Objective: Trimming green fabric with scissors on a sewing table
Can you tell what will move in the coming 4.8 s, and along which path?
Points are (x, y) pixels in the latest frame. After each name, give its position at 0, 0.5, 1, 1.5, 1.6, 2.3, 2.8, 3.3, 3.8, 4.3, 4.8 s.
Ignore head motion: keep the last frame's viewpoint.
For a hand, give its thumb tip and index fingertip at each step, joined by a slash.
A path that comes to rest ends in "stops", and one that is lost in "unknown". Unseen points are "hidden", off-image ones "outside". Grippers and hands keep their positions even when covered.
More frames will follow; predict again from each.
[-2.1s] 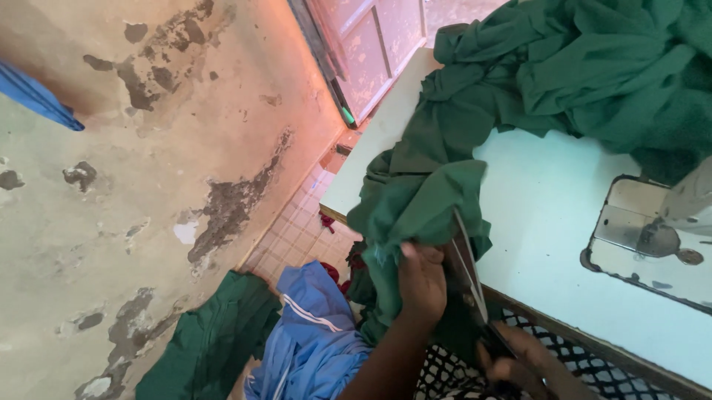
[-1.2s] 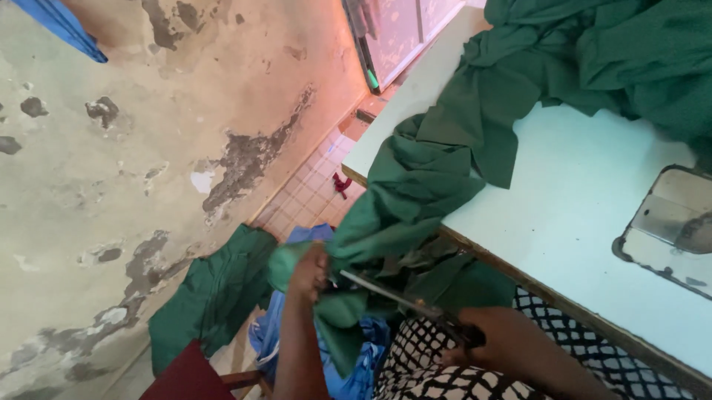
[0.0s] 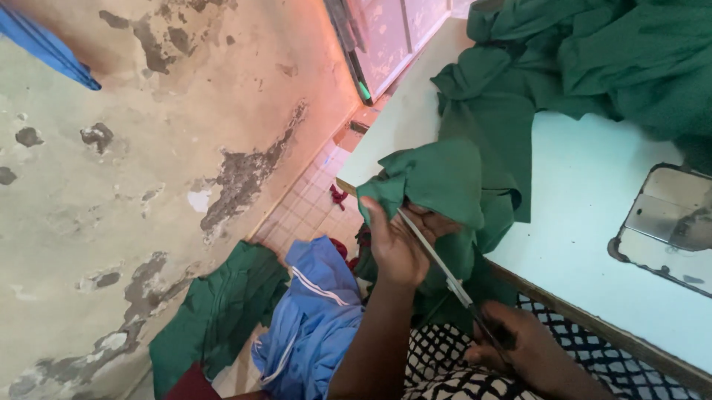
large black-handled scissors: (457, 290) (454, 289) (469, 278) (467, 291) (472, 286) (409, 326) (440, 300) (451, 292) (460, 291) (472, 278) (474, 290)
green fabric: (439, 189) (418, 181) (430, 179) (423, 182) (424, 186) (423, 234) (367, 209) (432, 177) (449, 179) (448, 175) (443, 176)
left hand: (365, 205)/(426, 211) (355, 210)/(415, 203) (386, 215)/(442, 179) (377, 225)/(432, 188) (389, 231)/(432, 210) (354, 267)/(380, 261) (291, 237)/(291, 219) (364, 213)/(421, 201) (390, 221)/(443, 201) (410, 235)/(449, 192) (397, 243)/(429, 199)
right hand: (461, 343)/(476, 341) (464, 334)/(482, 338) (466, 328)/(472, 323) (482, 343)/(467, 337) (481, 333)/(465, 333) (445, 370)/(463, 351) (454, 340)/(474, 346) (458, 343)/(471, 344) (464, 332)/(489, 340) (478, 336)/(475, 328) (505, 336)/(476, 340)

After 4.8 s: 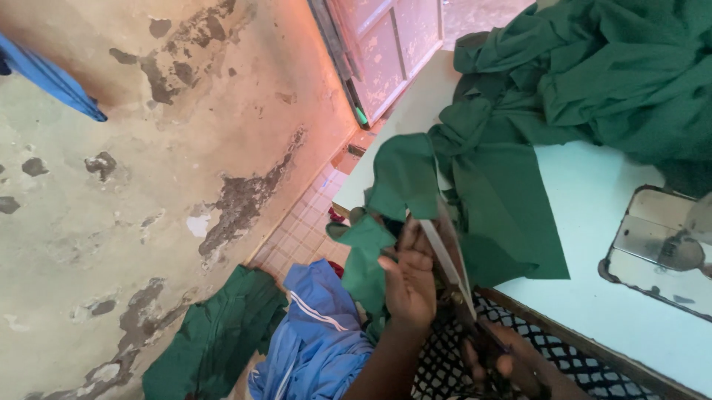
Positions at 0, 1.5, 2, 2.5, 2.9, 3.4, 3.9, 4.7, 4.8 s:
large black-handled scissors: (464, 306) (430, 318) (450, 310) (450, 309) (450, 309) (442, 307) (442, 305) (392, 322) (390, 327)
green fabric: (428, 194) (377, 219) (438, 229) (438, 225) (420, 213) (411, 214) (410, 213) (419, 260) (412, 261)
left hand: (386, 259)/(417, 217) (311, 244)/(338, 229) (352, 237)/(403, 248) (368, 242)/(410, 237) (358, 246)/(393, 213) (353, 250)/(372, 216) (358, 258)/(382, 226) (377, 281)/(398, 288) (364, 265)/(390, 275)
right hand: (494, 351)/(468, 356) (443, 367)/(455, 357) (454, 359)/(479, 352) (456, 353)/(475, 349) (462, 360)/(464, 358) (458, 360)/(453, 345) (452, 358)/(464, 347) (408, 372)/(435, 364) (410, 376)/(436, 365)

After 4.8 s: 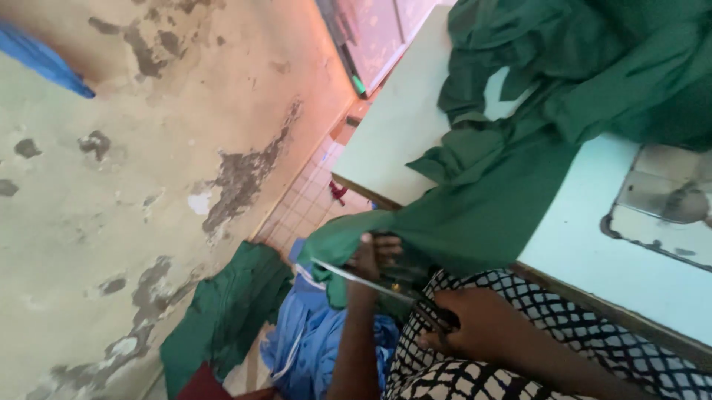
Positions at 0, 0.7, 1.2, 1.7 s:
large black-handled scissors: (397, 292) (436, 273) (463, 266) (471, 255)
green fabric: (417, 228) (375, 154) (441, 160) (426, 155)
left hand: (369, 233)/(395, 243) (309, 195)/(335, 180) (381, 191)/(432, 174) (381, 202)/(427, 183)
right hand: (418, 338)/(444, 328) (450, 327)/(464, 323) (464, 310)/(490, 310) (471, 312)/(481, 311)

